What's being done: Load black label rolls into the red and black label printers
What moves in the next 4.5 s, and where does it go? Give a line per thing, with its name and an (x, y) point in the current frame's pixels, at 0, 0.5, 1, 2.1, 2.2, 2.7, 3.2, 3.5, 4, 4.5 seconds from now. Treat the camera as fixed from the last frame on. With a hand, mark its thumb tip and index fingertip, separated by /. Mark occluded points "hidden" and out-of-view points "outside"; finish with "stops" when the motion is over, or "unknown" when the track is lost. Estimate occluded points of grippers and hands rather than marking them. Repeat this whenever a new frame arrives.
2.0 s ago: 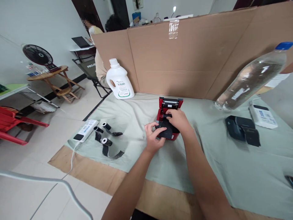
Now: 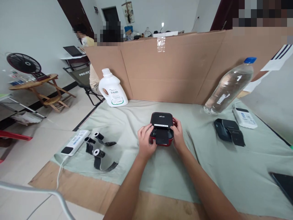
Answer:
red and black label printer: (162, 128) (162, 128) (144, 121) (112, 113) stops
small black label printer: (228, 130) (228, 130) (228, 130) (228, 130) (228, 130) (228, 129) (178, 123) (161, 127) (161, 131) (162, 130)
left hand: (157, 138)/(154, 127) (157, 135)/(149, 123) (137, 124)/(135, 116) (112, 122)/(112, 120) (152, 133)/(155, 130) (182, 166)/(182, 151) (181, 166)/(182, 151) (179, 165)/(182, 150) (155, 141)/(159, 141) (152, 131)/(157, 124)
right hand: (172, 126)/(172, 118) (174, 127)/(173, 121) (145, 134)/(150, 118) (152, 118)/(156, 108) (179, 116)/(186, 106) (220, 133)/(236, 127) (173, 126)/(189, 115) (155, 129)/(171, 120) (173, 124)/(175, 117) (171, 126)/(168, 121)

